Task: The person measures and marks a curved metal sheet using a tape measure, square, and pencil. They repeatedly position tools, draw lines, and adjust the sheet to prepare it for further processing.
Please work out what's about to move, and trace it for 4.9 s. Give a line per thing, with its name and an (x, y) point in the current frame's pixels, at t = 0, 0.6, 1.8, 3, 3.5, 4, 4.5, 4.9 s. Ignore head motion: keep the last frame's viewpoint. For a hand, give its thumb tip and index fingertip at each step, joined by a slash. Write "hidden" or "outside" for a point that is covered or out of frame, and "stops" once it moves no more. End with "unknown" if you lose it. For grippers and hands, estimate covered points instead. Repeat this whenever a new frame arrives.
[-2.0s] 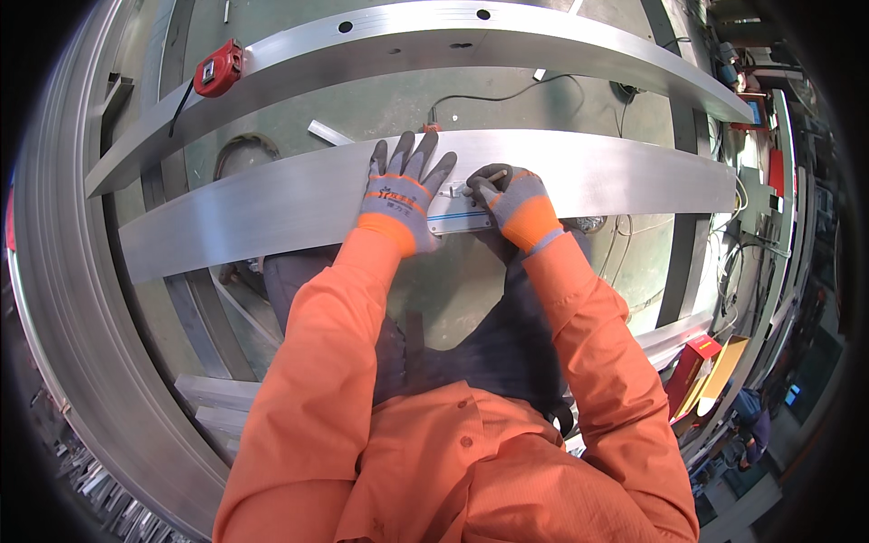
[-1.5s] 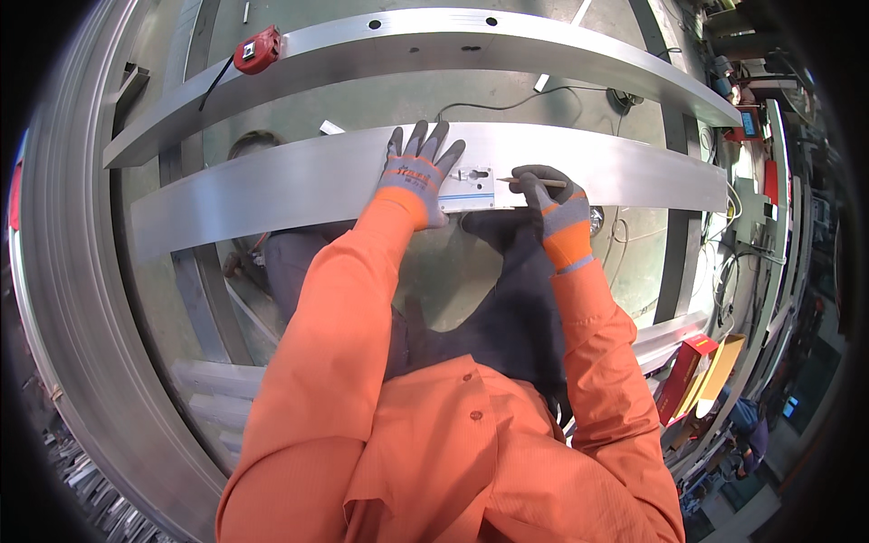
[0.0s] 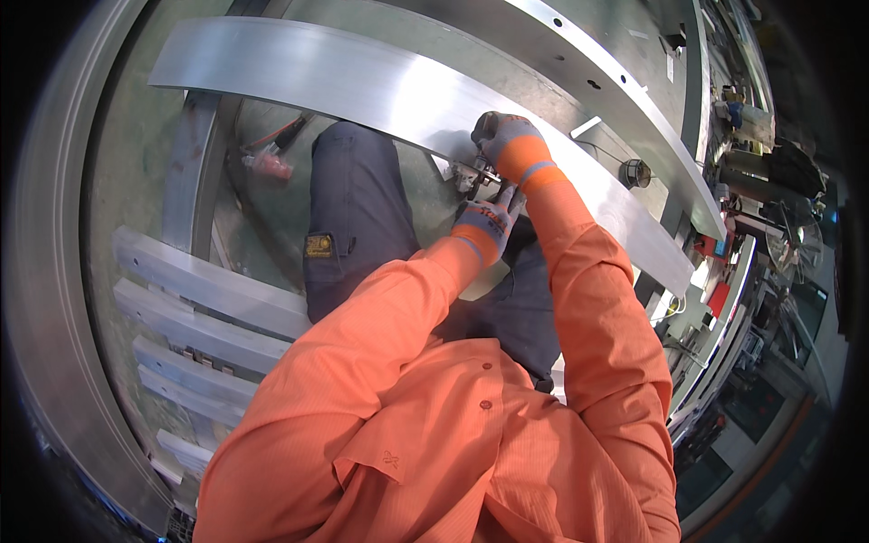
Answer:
wooden pencil: (485, 125) hidden (539, 160) hidden (522, 163) (531, 149) (520, 141) (523, 140)
left hand: (491, 228)/(513, 196) (494, 228)/(513, 193) (493, 227)/(515, 188) (485, 227)/(505, 196) (497, 222)/(494, 200) (487, 224)/(513, 191) (498, 232)/(516, 198) (500, 238)/(522, 195)
right hand: (482, 140)/(481, 137) (496, 131)/(493, 129) (525, 155)/(527, 153) (510, 167)/(513, 153) (513, 160)/(514, 150) (519, 150)/(519, 149) (502, 141)/(506, 142) (507, 148)/(505, 143)

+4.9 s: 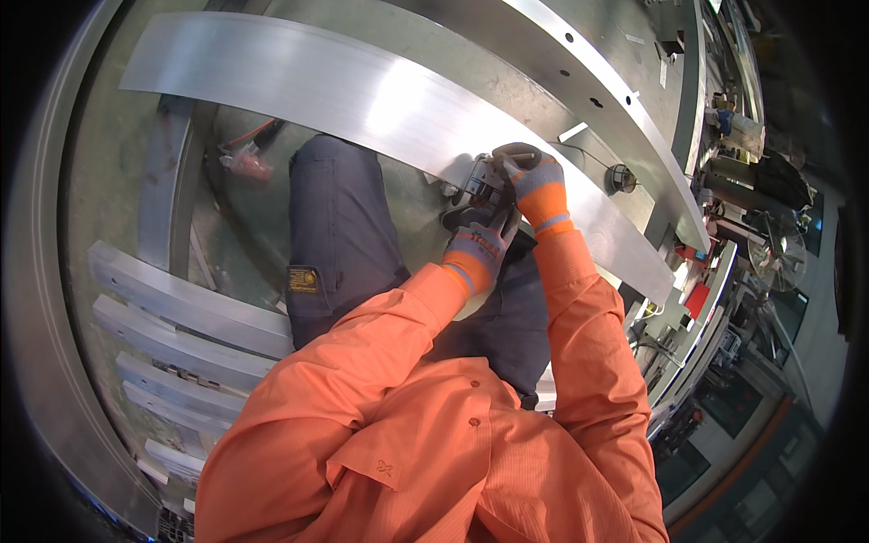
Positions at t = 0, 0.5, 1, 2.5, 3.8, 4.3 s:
silver mortise lock body: (483, 181) (476, 182) (476, 182) (548, 219) (578, 408) (570, 415)
wooden pencil: (516, 157) (503, 178) (509, 181) hidden hidden hidden
left hand: (486, 256)/(511, 213) (488, 252)/(508, 224) (489, 251)/(498, 232) (432, 229)/(426, 226) (391, 15)/(381, 40) (403, 95)/(391, 112)
right hand: (499, 165)/(497, 159) (494, 180)/(486, 164) (499, 187)/(494, 164) (519, 238)/(549, 197) (536, 396)/(559, 400) (531, 398)/(552, 403)

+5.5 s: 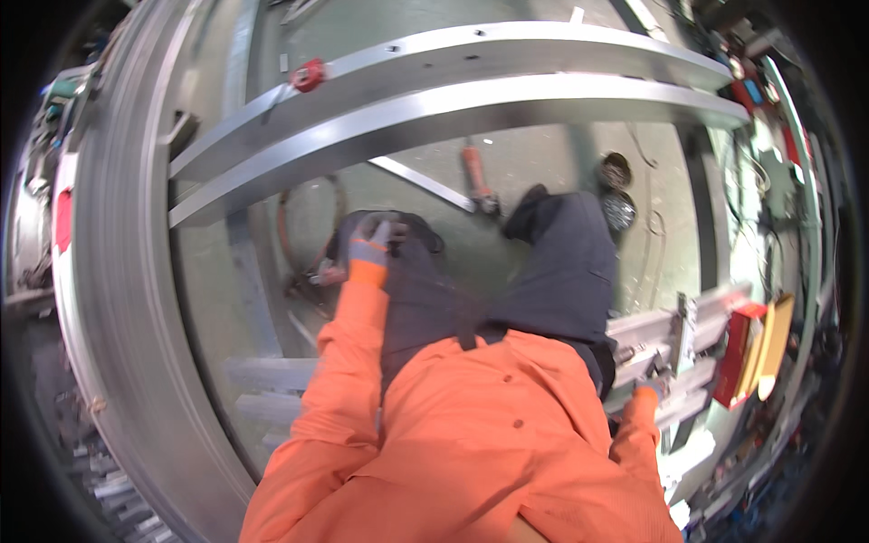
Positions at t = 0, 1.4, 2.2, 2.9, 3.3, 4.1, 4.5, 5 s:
wooden pencil: hidden (558, 198) (473, 91) (451, 101) (447, 102) (439, 107) (437, 113) (497, 172)
metal triangle square: (654, 372) (382, 143) (393, 144) (394, 143) stops
left hand: (392, 218)/(399, 214) (384, 104)/(380, 78) (399, 132)/(392, 92) stops
right hand: (647, 381)/(675, 374) (537, 194)/(540, 184) (443, 84)/(437, 85) (435, 105)/(433, 98) (435, 105)/(430, 99) (422, 110)/(422, 104) (423, 118)/(420, 110) (474, 179)/(476, 184)

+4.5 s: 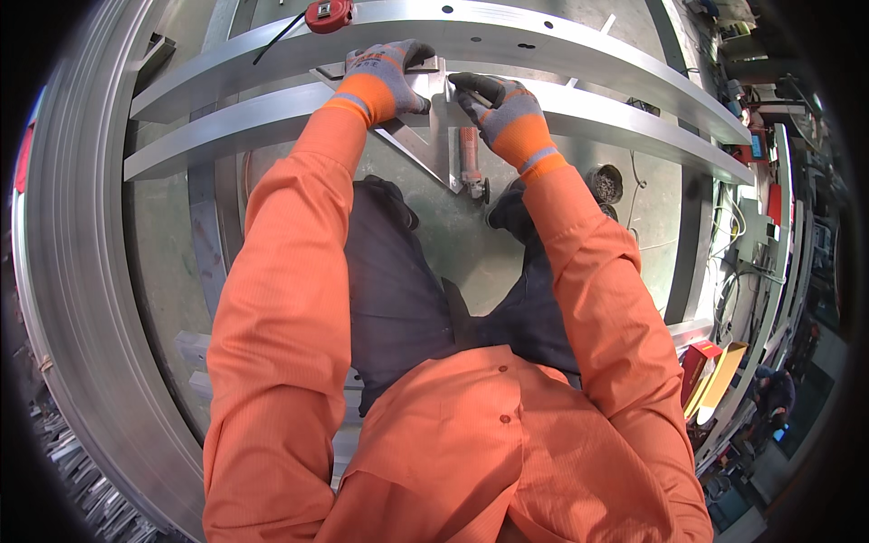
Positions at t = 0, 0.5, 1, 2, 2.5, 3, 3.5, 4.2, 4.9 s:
long aluminum rectangular profile: (430, 99) (430, 99) (430, 99) (430, 99) (430, 99) (476, 103) (487, 137) (471, 160) (440, 156)
wooden pencil: (475, 96) (523, 183) (488, 246) hidden hidden hidden hidden hidden (567, 263)
metal triangle square: (414, 121) (420, 117) (434, 204) (606, 347) (641, 364) hidden hidden hidden (643, 362)
red tape measure: (329, 15) (329, 15) (329, 15) (329, 15) (329, 15) (329, 15) (329, 15) (329, 15) (483, 181)
left hand: (422, 101)/(423, 55) (422, 103)/(424, 51) (412, 187)/(413, 112) (420, 242)/(423, 202) (443, 263)/(436, 229) (359, 123)/(345, 75) (362, 170)/(344, 130) (344, 184)/(331, 133) (455, 200)/(462, 156)
right hand: (459, 98)/(454, 86) (498, 185)/(494, 188) (470, 265)/(468, 229) (595, 378)/(593, 378) (617, 392)/(616, 392) (641, 313)/(657, 303) (624, 154)/(628, 132) (619, 188)/(632, 155) (545, 272)/(542, 241)

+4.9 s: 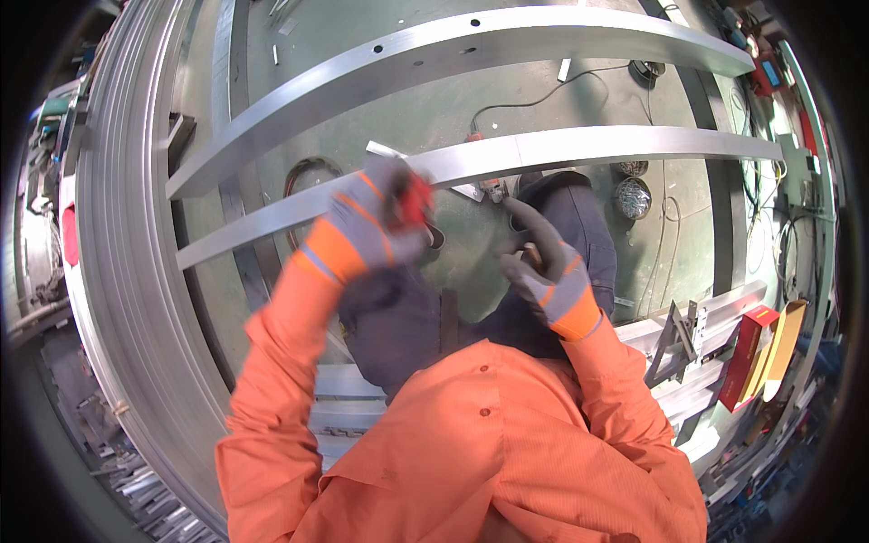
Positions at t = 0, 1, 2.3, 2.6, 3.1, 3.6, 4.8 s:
wooden pencil: (532, 254) (533, 240) (440, 162) (440, 164) (439, 167) (437, 167) (451, 154)
red tape measure: (413, 201) (431, 295) (417, 238) stops
left hand: (413, 220)/(406, 181) (422, 243)/(438, 251) (419, 210)/(430, 206) (418, 211)/(430, 205) (420, 212)/(428, 215) stops
right hand: (508, 268)/(502, 237) (499, 247)/(500, 214) (415, 169)/(418, 160) (418, 173)/(421, 167) (416, 176)/(422, 171) (415, 176)/(421, 172) (432, 162)/(435, 160)

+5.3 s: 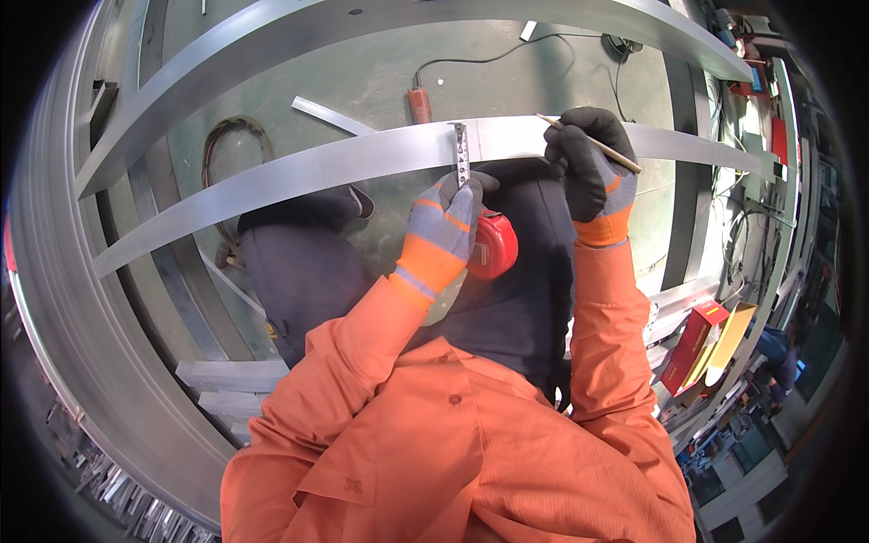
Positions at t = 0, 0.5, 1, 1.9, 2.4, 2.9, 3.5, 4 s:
wooden pencil: (591, 143) (556, 142) (534, 147) (526, 146) stops
right hand: (563, 129)/(563, 117) (526, 135)/(527, 126) (505, 147)/(510, 141) (499, 150)/(502, 141) stops

